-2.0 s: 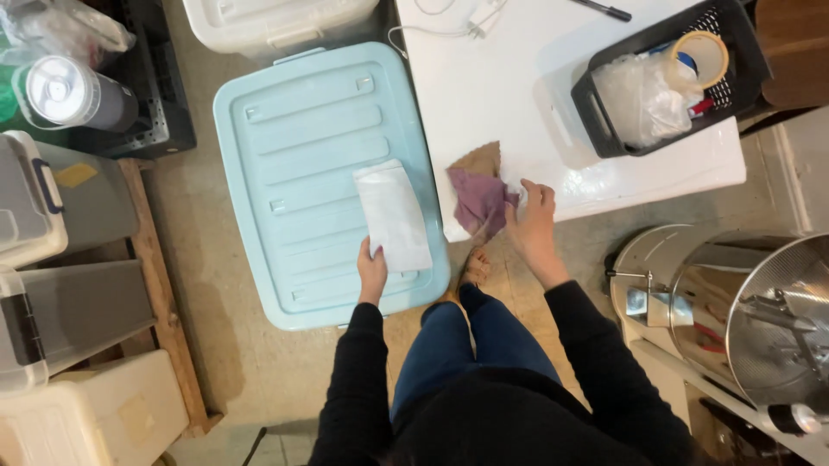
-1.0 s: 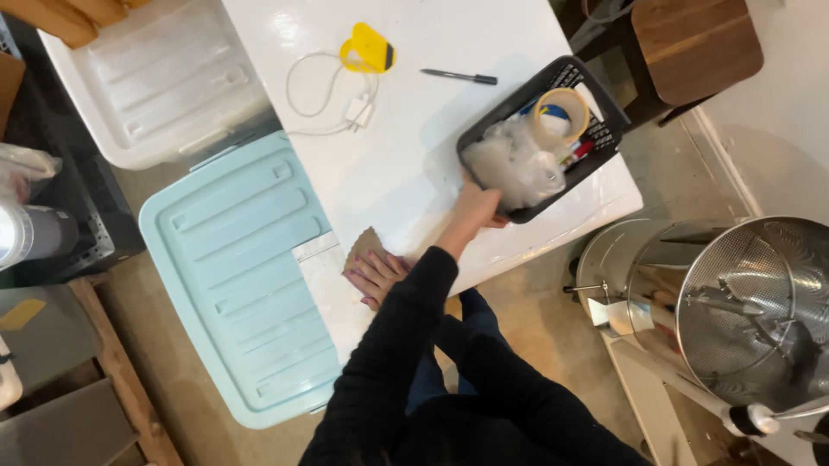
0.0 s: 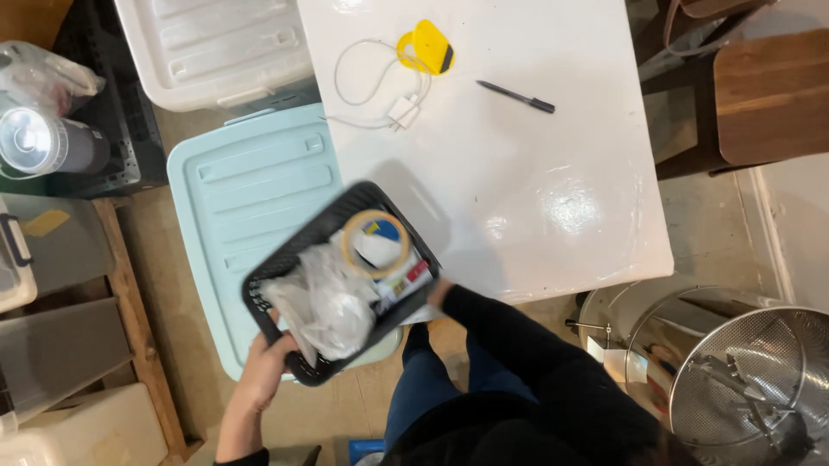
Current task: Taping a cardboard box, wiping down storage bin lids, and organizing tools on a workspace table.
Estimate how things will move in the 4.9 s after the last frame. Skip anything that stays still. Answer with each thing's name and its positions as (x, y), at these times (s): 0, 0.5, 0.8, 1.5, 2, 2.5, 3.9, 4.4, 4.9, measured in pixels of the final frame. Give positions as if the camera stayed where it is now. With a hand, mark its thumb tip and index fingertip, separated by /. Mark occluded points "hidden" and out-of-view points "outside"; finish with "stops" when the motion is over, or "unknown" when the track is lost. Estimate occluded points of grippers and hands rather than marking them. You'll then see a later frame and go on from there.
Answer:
purple and tan cloth: (629, 193) (610, 162) (607, 159) (602, 163) (601, 165) (594, 193) stops
black plastic basket: (342, 282) (457, 260) (470, 245) stops
white charger with cable: (383, 93) (383, 93) (383, 93) (447, 191) (465, 218) (461, 220) (233, 304) (231, 272) (304, 243)
left hand: (297, 343)/(300, 308) (407, 293)/(392, 262) (373, 181)/(350, 167) (445, 225)/(450, 192) (434, 268)/(438, 245) (442, 268)/(448, 256) (155, 310)/(196, 296) (129, 251)/(149, 215) (226, 218)/(245, 187)
right hand: (399, 240)/(398, 218) (578, 175)/(599, 141) (575, 170)/(597, 137) (570, 170)/(592, 139) (570, 171)/(591, 140) (491, 257)/(487, 251) (435, 203)/(456, 159) (461, 212)/(458, 163) (357, 252)/(348, 214)

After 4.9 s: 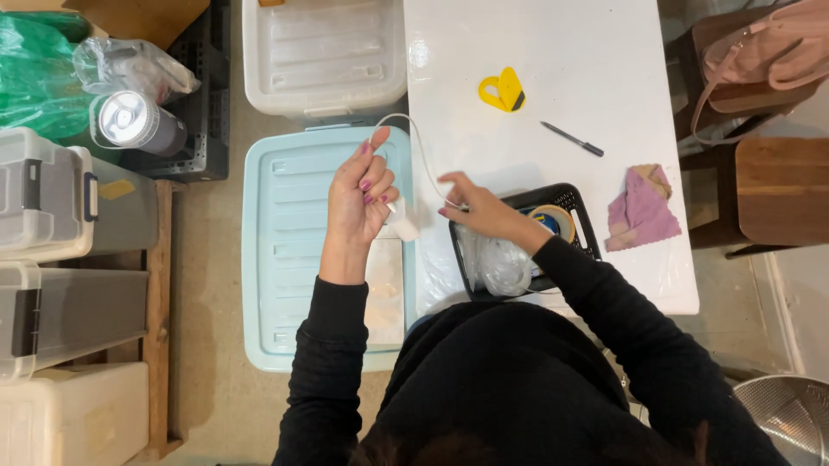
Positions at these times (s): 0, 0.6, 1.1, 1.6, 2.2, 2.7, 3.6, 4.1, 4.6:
white charger with cable: (404, 194) (463, 243) (444, 229) (426, 219) (423, 219) (424, 233) (407, 240) stops
clear plastic bag: (496, 260) (496, 260) (496, 260) (496, 260) (496, 260) (496, 260) (540, 222) (494, 239) (520, 217)
left hand: (369, 147)/(387, 129) (457, 206)/(484, 199) (437, 216)/(442, 177) (410, 195)/(421, 171) (410, 196)/(428, 178) (424, 229)/(437, 235) (394, 225)/(407, 237) stops
right hand: (440, 215)/(438, 184) (455, 212)/(440, 204) (455, 278)/(455, 269) (464, 254)/(446, 227) (467, 247)/(464, 246) (471, 229)/(489, 182) (548, 215)/(545, 196) (492, 261)/(477, 244) (463, 278)/(462, 274)

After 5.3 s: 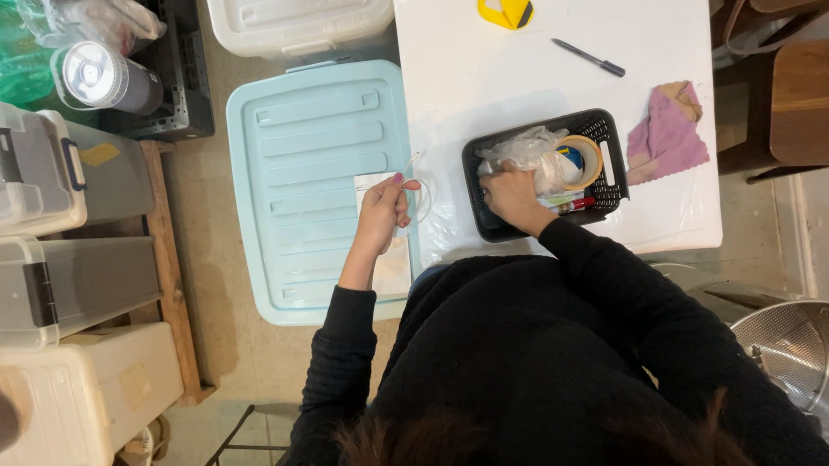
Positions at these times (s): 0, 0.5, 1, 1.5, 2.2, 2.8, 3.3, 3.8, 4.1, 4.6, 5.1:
white charger with cable: (414, 197) (419, 200) (444, 200) (463, 175) (457, 180) (472, 168) (392, 180) (381, 193) (413, 199) (425, 186) (463, 184)
clear plastic bag: (528, 157) (528, 157) (528, 157) (561, 154) (549, 157) (556, 151) stops
thin dark elastic band: hidden hidden hidden (529, 174) (521, 175) (529, 173) (492, 177) (454, 181) (431, 183) (453, 171) (476, 146)
left hand: (399, 177)/(416, 186) (405, 179)/(423, 187) (434, 178)/(451, 188) (464, 162)/(475, 165) (459, 170)/(467, 176) (493, 178)/(483, 167) (404, 169)/(402, 166) (389, 186)/(386, 176) (428, 191)/(419, 178) (427, 167)/(430, 173) (475, 179)/(475, 179)
right hand: (488, 193)/(486, 191) (502, 191)/(499, 188) (500, 189)/(498, 186) (512, 180)/(509, 175) (519, 183)/(518, 178) (526, 157)/(521, 149) (447, 209)/(440, 204) (427, 206)/(431, 201) (434, 186)/(433, 179) (487, 166)/(476, 151) (475, 146)/(468, 132)

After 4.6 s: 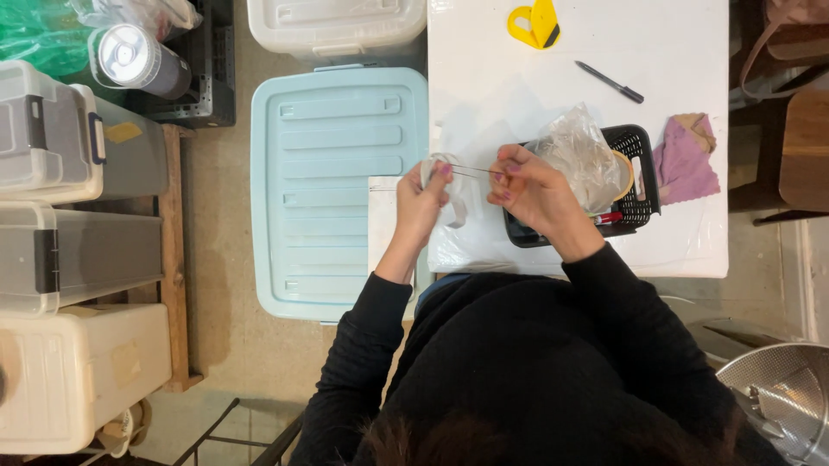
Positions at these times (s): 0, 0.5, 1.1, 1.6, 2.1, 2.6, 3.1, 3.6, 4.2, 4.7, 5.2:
purple and tan cloth: (685, 159) (685, 159) (685, 159) (685, 159) (685, 159) (685, 159) (685, 159) (685, 159) (685, 159) (686, 150) (626, 145)
black plastic basket: (579, 185) (579, 185) (579, 185) (579, 185) (579, 185) (579, 185) (579, 185) (579, 185) (567, 188) (563, 193) (486, 228)
white charger with cable: (444, 185) (480, 187) (477, 187) (483, 189) (507, 175) (486, 176) (476, 182) (489, 152) (519, 188) (502, 206) (502, 206)
thin dark elastic band: (473, 172) (498, 151) (497, 174) (495, 168) (505, 178) (478, 184) (484, 170) (491, 154) (525, 193) (519, 204) hidden
left hand: (448, 167)/(450, 173) (493, 182)/(493, 183) (463, 166)/(481, 172) (481, 161)/(486, 180) (494, 187)/(496, 183) (470, 169)/(474, 149) (467, 163)/(459, 127) (473, 111)/(511, 107) (541, 194)/(519, 171) (509, 198)/(475, 175) (427, 221)/(418, 206)
right hand: (507, 170)/(498, 155) (498, 149)/(492, 136) (499, 175)/(488, 140) (494, 162)/(513, 106) (494, 199)/(486, 164) (472, 203)/(486, 128) (466, 202)/(479, 121) (547, 203)/(551, 182) (639, 200)/(642, 192) (657, 166)/(681, 135) (585, 159)/(606, 129)

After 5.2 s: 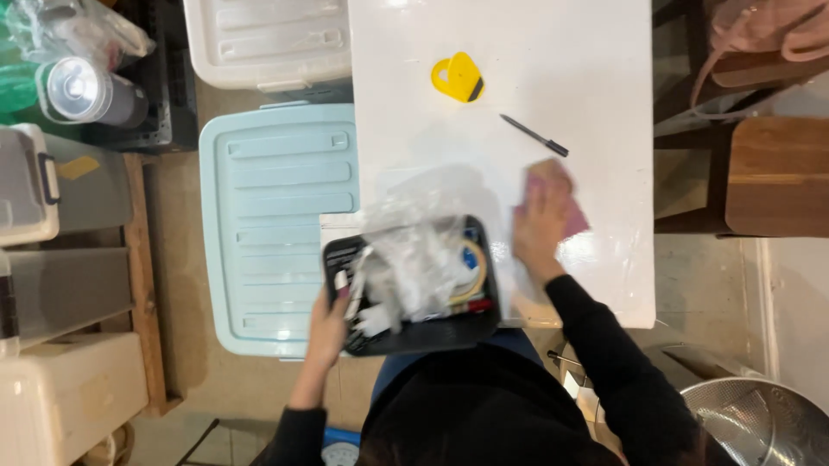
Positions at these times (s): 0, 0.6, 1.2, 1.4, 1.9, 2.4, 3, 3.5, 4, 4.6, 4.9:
purple and tan cloth: (551, 198) (525, 204) (620, 183) (621, 178) (612, 147) (381, 147) (592, 36) outside outside outside outside
black plastic basket: (412, 286) (443, 276) (483, 245) stops
black pen: (535, 135) (535, 135) (549, 132) (551, 133) (509, 243) (509, 243) hidden hidden hidden hidden hidden
yellow box cutter: (457, 78) (457, 78) (457, 78) (457, 78) (457, 78) (472, 71) (509, 258) stops
left hand: (345, 289)/(340, 269) (383, 260)/(377, 247) (528, 139)/(543, 121) (532, 127)/(540, 121) (486, 108)/(471, 76) (461, 61)/(459, 47) (511, 224)/(513, 221) (381, 61)/(377, 42) (403, 69)/(397, 49) (405, 68)/(396, 47) (406, 67)/(390, 39)
right hand: (517, 206)/(533, 179) (509, 237)/(493, 217) (582, 210)/(593, 181) (580, 208)/(592, 178) (569, 184)/(579, 151) (415, 171)/(409, 166) (552, 74)/(565, 42) outside outside outside outside

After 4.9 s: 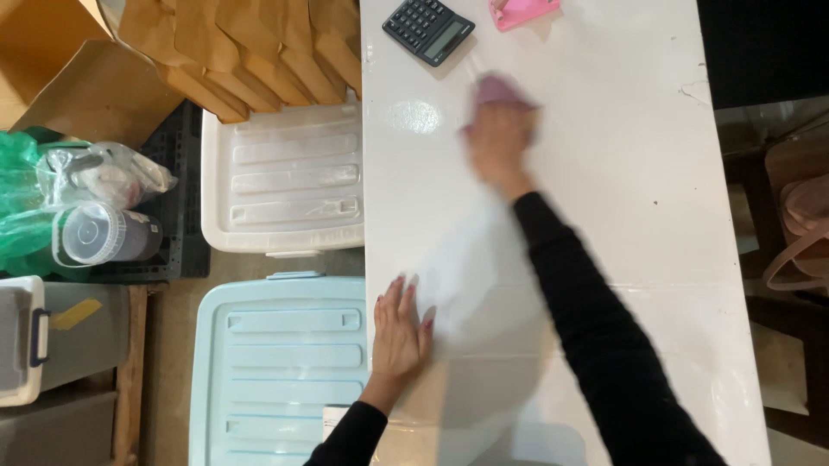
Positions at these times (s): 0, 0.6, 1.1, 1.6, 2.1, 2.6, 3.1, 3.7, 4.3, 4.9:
purple and tan cloth: (500, 110) (728, 291) (436, 292) (407, 439) outside outside outside (641, 455) (653, 168) (510, 233)
left hand: (429, 317)/(411, 285) (413, 319)/(396, 294) (404, 326)/(386, 296) (393, 441)/(395, 414) outside outside outside outside (616, 340)/(578, 333) (620, 333)/(581, 326)
right hand: (465, 130)/(485, 102) (671, 286)/(712, 261) (411, 341)/(405, 306) (429, 410)/(412, 393) outside outside outside outside/(602, 462) (635, 193)/(614, 167) (499, 290)/(488, 236)

